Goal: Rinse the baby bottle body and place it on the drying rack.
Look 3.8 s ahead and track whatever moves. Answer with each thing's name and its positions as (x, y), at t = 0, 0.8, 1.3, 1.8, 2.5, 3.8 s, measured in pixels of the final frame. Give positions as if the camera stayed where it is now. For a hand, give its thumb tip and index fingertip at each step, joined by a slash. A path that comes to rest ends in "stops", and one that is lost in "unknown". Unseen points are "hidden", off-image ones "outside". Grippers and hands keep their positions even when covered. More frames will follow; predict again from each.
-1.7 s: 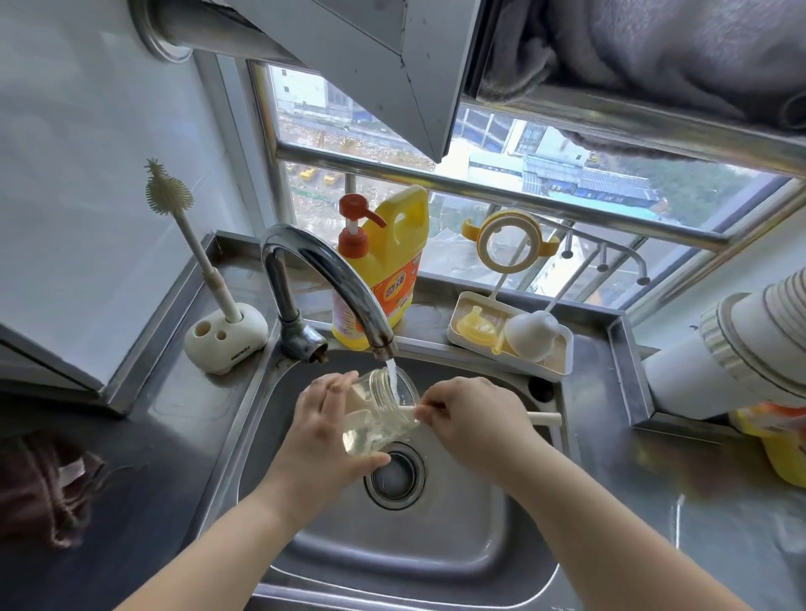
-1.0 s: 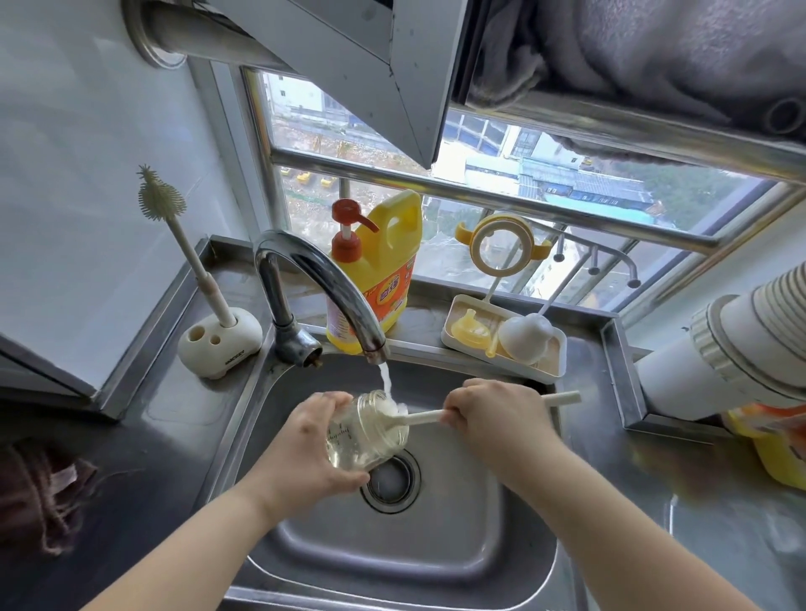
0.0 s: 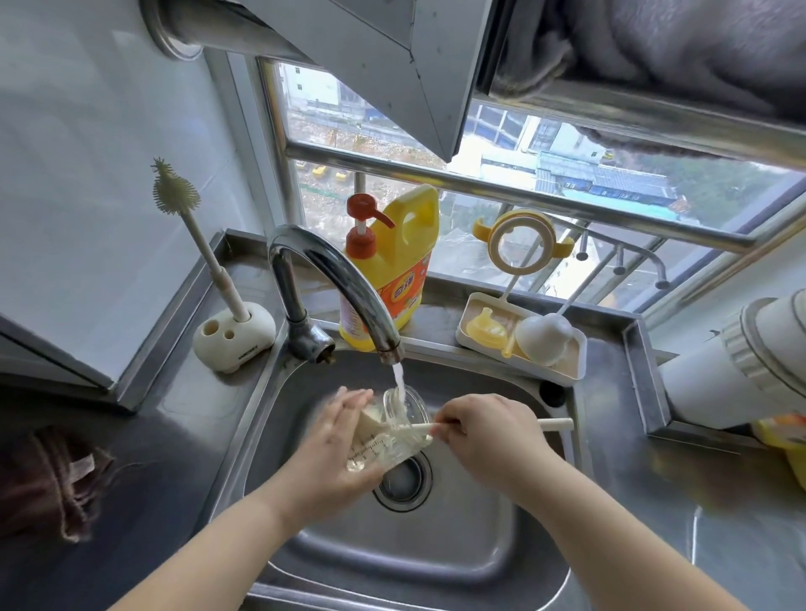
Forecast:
clear baby bottle body: (388, 431) (351, 437) (382, 444) (405, 438) (402, 458) (459, 433)
white sponge-head bottle brush: (463, 427) (509, 433) (539, 455) (574, 465) (496, 439) (509, 457)
left hand: (400, 461)/(378, 384) (364, 481)/(329, 410) (395, 467)/(365, 391) (429, 442)/(383, 385) (429, 496)/(390, 401) (391, 452)/(387, 434)
right hand: (425, 412)/(428, 417) (481, 413)/(482, 420) (513, 426)/(510, 434) (549, 433)/(546, 443) (490, 438)/(489, 440) (459, 415)/(461, 431)

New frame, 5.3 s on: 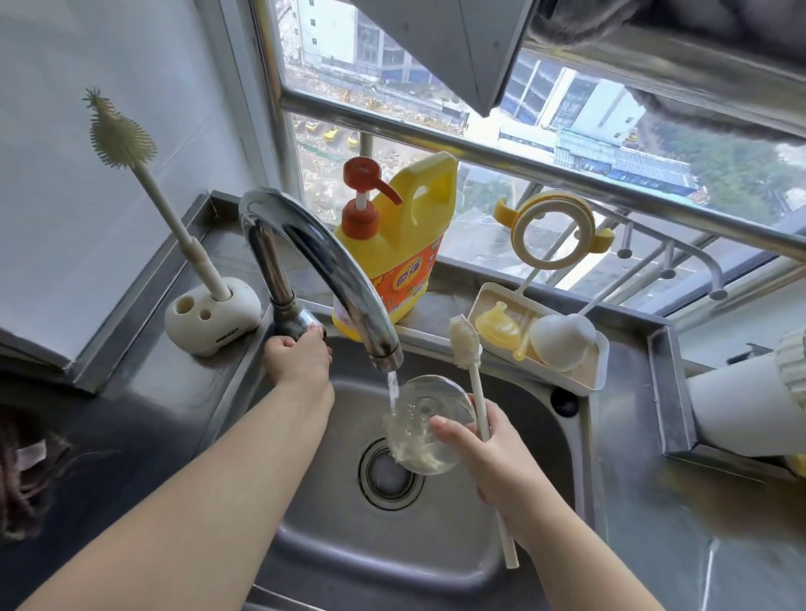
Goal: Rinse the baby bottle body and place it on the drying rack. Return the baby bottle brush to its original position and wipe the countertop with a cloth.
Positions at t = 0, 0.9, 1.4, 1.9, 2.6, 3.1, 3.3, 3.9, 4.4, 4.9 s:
clear baby bottle body: (429, 425) (534, 465) (567, 452) (610, 396) (661, 411) (629, 373) (615, 349) (597, 340) stops
white sponge-head bottle brush: (486, 441) (600, 521) (656, 524) (721, 474) (749, 427) (710, 399) (688, 370) (677, 384) (517, 477) (167, 378)
white dome bottle cap: (562, 340) (562, 340) (562, 340) (562, 340) (570, 336) (540, 325) (537, 328) (545, 323) (534, 330) (534, 330)
left hand: (309, 336)/(297, 343) (558, 544)/(539, 402) (605, 521)/(579, 410) (668, 455)/(616, 357) (591, 349)/(580, 299) (568, 340)/(555, 296) (563, 347)/(555, 305) (568, 322)/(564, 291) (534, 471)/(517, 455) (167, 368)/(171, 373)
right hand: (436, 419)/(453, 390) (561, 451)/(542, 469) (665, 456)/(615, 487) (662, 439)/(675, 434) (664, 409)/(709, 386) (648, 367)/(672, 350) (626, 340)/(659, 328) (654, 343)/(647, 353) (504, 468)/(477, 480) (266, 463)/(266, 436)

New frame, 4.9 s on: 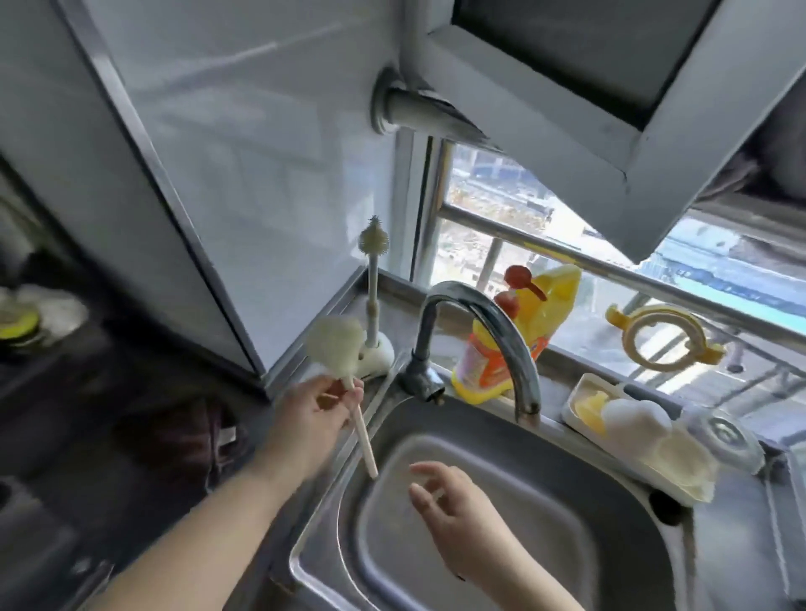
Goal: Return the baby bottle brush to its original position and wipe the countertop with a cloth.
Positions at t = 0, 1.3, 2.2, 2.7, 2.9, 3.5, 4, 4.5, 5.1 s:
white sponge-head bottle brush: (353, 397) (324, 290) stops
thin white straw brush: outside outside outside (401, 369) (377, 310) (358, 300) (361, 328) stops
yellow detergent jug with red pump: (516, 338) (516, 338) (516, 338) (516, 338) (516, 338) (516, 338) (516, 338) (516, 338) (533, 339)
left hand: (359, 389)/(365, 393) (487, 514)/(494, 504) (529, 521)/(537, 515) (344, 435)/(348, 428) (314, 423)/(318, 413) (294, 421)/(296, 413) (323, 432)/(326, 423) (439, 429)/(445, 417) (449, 398)/(458, 388)
right hand: (407, 480)/(404, 460) (598, 561)/(592, 551) outside (397, 394)/(402, 402) (369, 329)/(369, 332) (356, 315)/(359, 318) (379, 392)/(378, 394) (575, 308)/(577, 274) (551, 296)/(559, 283)

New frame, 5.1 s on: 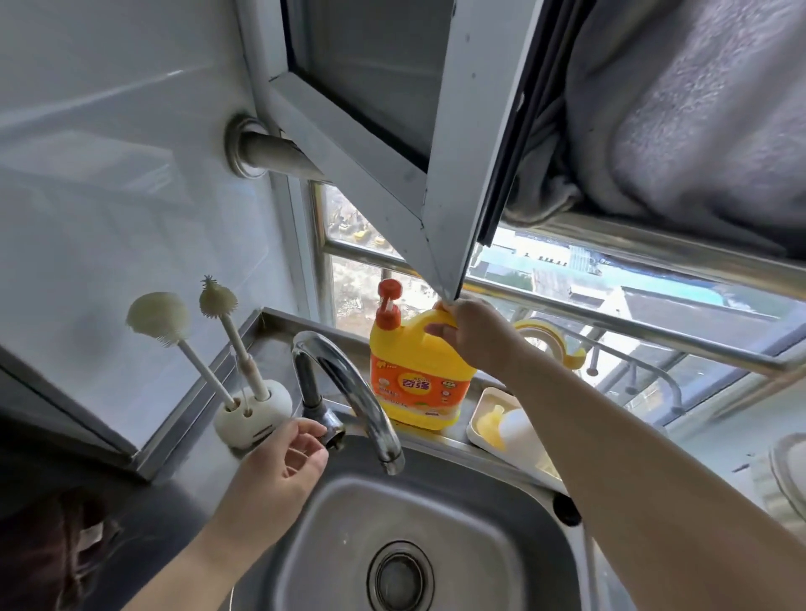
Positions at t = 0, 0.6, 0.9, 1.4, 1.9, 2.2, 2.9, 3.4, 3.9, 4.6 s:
dark brown cloth: (57, 554) (57, 554) (57, 554) (57, 554) (72, 538) (123, 546) (296, 576) (175, 569) outside outside
left hand: (324, 453)/(328, 442) (332, 454)/(336, 444) (324, 462)/(327, 453) (194, 559)/(199, 541) (57, 571)/(32, 525) (61, 542)/(73, 535) (209, 610)/(257, 587) outside outside outside
right hand: (424, 326)/(435, 310) (436, 322)/(443, 308) (435, 325)/(441, 303) (421, 512)/(405, 501) (108, 605)/(112, 604) (62, 589)/(104, 509) (244, 518)/(239, 526) outside/(109, 574) outside outside

